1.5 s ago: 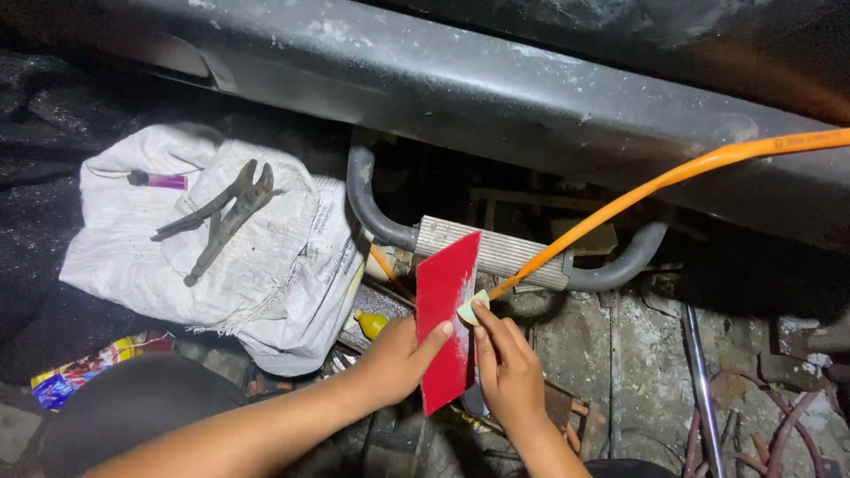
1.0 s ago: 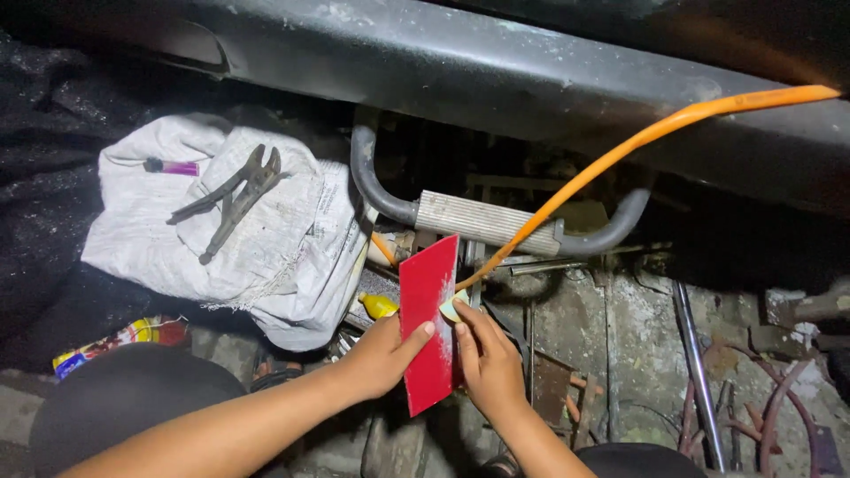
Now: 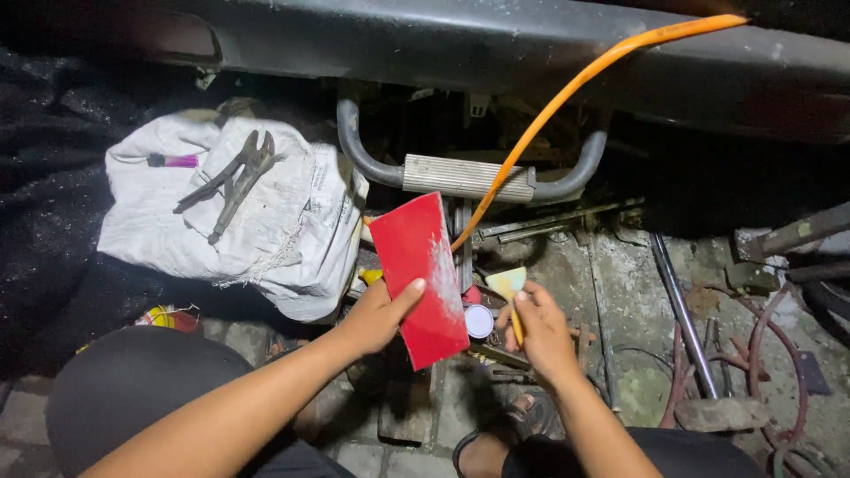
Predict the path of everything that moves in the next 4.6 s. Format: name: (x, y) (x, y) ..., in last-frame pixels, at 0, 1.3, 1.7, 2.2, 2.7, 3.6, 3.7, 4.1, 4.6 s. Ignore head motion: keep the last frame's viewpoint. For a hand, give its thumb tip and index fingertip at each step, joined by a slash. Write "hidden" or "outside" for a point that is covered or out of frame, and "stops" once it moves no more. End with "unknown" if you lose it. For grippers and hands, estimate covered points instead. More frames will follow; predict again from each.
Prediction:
red rectangular plastic sheet: (420, 279) (442, 300) (456, 302) (454, 276) (485, 233) (459, 195) (469, 202) (468, 207) (468, 214)
small yellow scraper: (509, 287) (481, 320) (487, 313) (516, 271) (546, 254) (566, 223) (568, 222) (556, 212) (543, 209)
left hand: (426, 283)/(436, 288) (456, 303)/(458, 303) (467, 316)/(464, 318) (485, 302)/(467, 284) (517, 250)/(501, 248) (481, 205)/(468, 209) (483, 209)/(474, 228) (495, 221)/(482, 240) (493, 238)/(488, 240)
right hand: (520, 295)/(511, 285) (483, 331)/(478, 317) (491, 327)/(489, 322) (525, 286)/(521, 281) (558, 278)/(563, 247) (562, 240)/(566, 222) (562, 239)/(565, 222) (547, 226)/(547, 215) (533, 225)/(536, 214)

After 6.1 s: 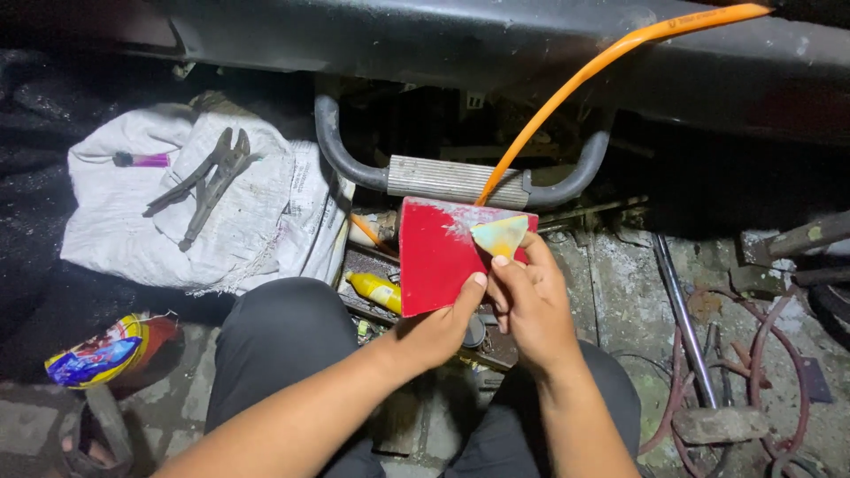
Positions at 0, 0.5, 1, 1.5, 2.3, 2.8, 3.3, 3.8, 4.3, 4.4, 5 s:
red rectangular plastic sheet: (458, 252) (455, 253) (452, 251) (451, 249) (459, 254) (462, 255) (461, 251) (457, 253) (458, 256) (458, 254) (425, 246)
small yellow scraper: (501, 239) (522, 229) (535, 226) (544, 225) (529, 229) (518, 235) (522, 232) (525, 233) (499, 245) (498, 244) (503, 277)
left hand: (497, 254)/(491, 247) (501, 271)/(496, 258) (484, 273)/(488, 250) (484, 281)/(485, 252) (497, 268)/(488, 242) (504, 263)/(494, 249) (497, 264)/(486, 249) (498, 270)/(484, 249) (503, 265)/(488, 262) (486, 266)/(479, 270) (437, 275)/(433, 270)
right hand: (497, 260)/(493, 242) (515, 244)/(513, 233) (527, 241)/(525, 229) (536, 240)/(535, 228) (519, 245)/(521, 234) (507, 251)/(506, 240) (514, 251)/(512, 239) (516, 250)/(513, 237) (489, 262)/(488, 250) (487, 261)/(485, 245) (512, 308)/(512, 280)

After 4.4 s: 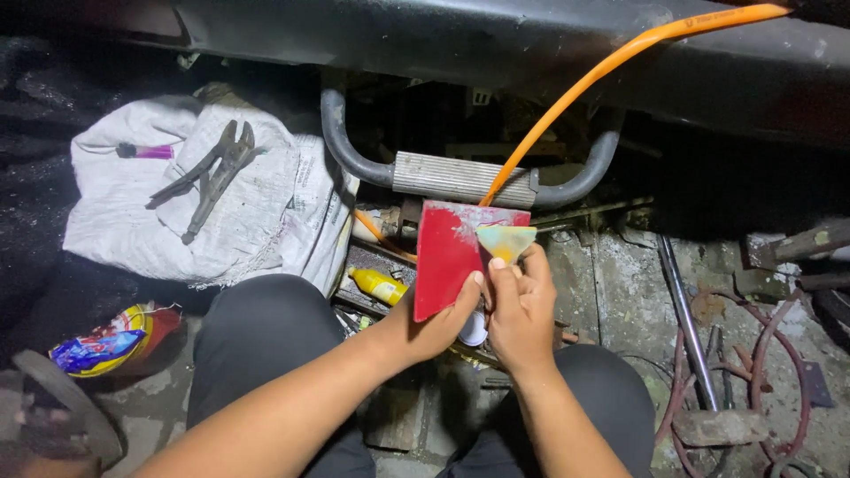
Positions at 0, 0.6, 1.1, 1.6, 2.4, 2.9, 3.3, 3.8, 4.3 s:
red rectangular plastic sheet: (465, 254) (431, 244) (432, 231) (413, 241) (428, 272) (436, 283) (441, 286) (458, 296) (451, 295)
small yellow scraper: (506, 244) (509, 278) (483, 289) (460, 300) (450, 318) (449, 317) (449, 318) (494, 279) (494, 280)
left hand: (494, 267)/(486, 270) (443, 274)/(439, 268) (455, 265)/(456, 271) (429, 261)/(438, 257) (432, 285)/(443, 286) (434, 287)/(452, 299) (439, 294)/(449, 314) (457, 303)/(472, 329) (449, 287)/(467, 307)
right hand: (494, 261)/(493, 244) (518, 309)/(518, 280) (493, 318)/(485, 290) (474, 330)/(464, 300) (471, 346)/(454, 319) (470, 344)/(454, 316) (467, 344)/(454, 319) (507, 310)/(503, 280) (512, 293)/(499, 280)

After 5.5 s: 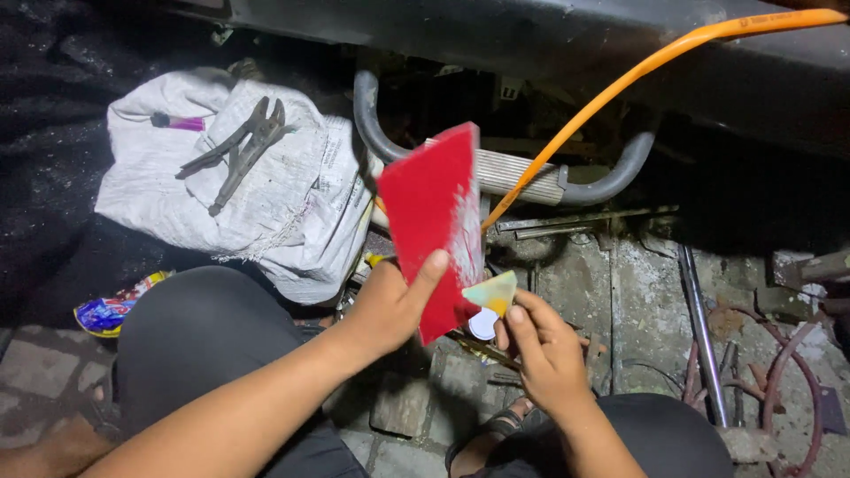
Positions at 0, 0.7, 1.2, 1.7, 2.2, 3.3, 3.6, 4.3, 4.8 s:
red rectangular plastic sheet: (437, 232) (435, 264) (426, 253) (446, 272) (437, 260) (440, 263) (451, 281) (444, 271) (414, 236)
small yellow scraper: (494, 293) (486, 284) (463, 292) (494, 279) (485, 289) (470, 294) (473, 292) (498, 285) (496, 288)
left hand: (442, 261)/(418, 307) (441, 269)/(454, 274) (427, 250)/(447, 256) (447, 270)/(462, 281) (439, 261)/(456, 279) (447, 280)/(459, 292) (455, 292)/(469, 300) (450, 277)/(463, 283) (420, 244)/(436, 242)
right hand: (514, 312)/(496, 288) (502, 309)/(493, 285) (484, 321)/(472, 294) (514, 294)/(497, 283) (505, 315)/(496, 289) (489, 322)/(480, 294) (491, 320)/(486, 292) (511, 299)/(501, 304) (515, 315)/(507, 282)

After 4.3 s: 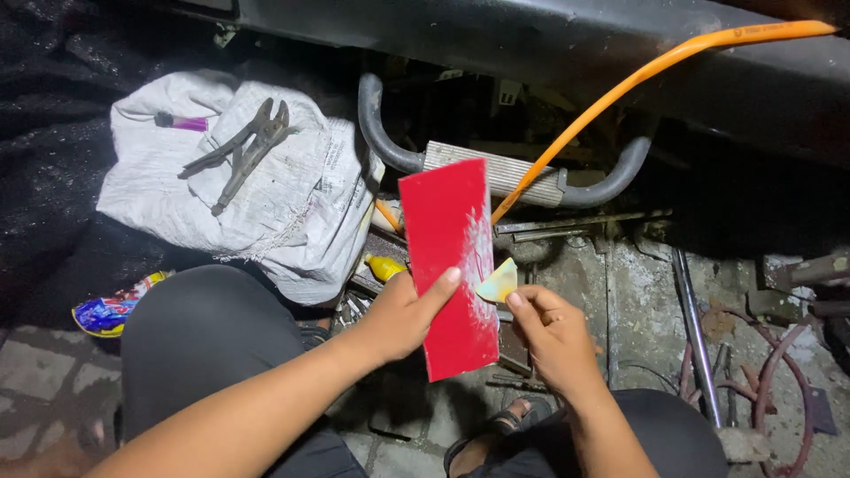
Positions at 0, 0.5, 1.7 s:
red rectangular plastic sheet: (449, 270) (420, 235) (504, 309)
left hand: (456, 276)/(467, 282) (426, 243)/(441, 242) (495, 347)/(460, 368)
right hand: (514, 298)/(503, 303) (519, 313)/(511, 281) (552, 280)/(539, 266)

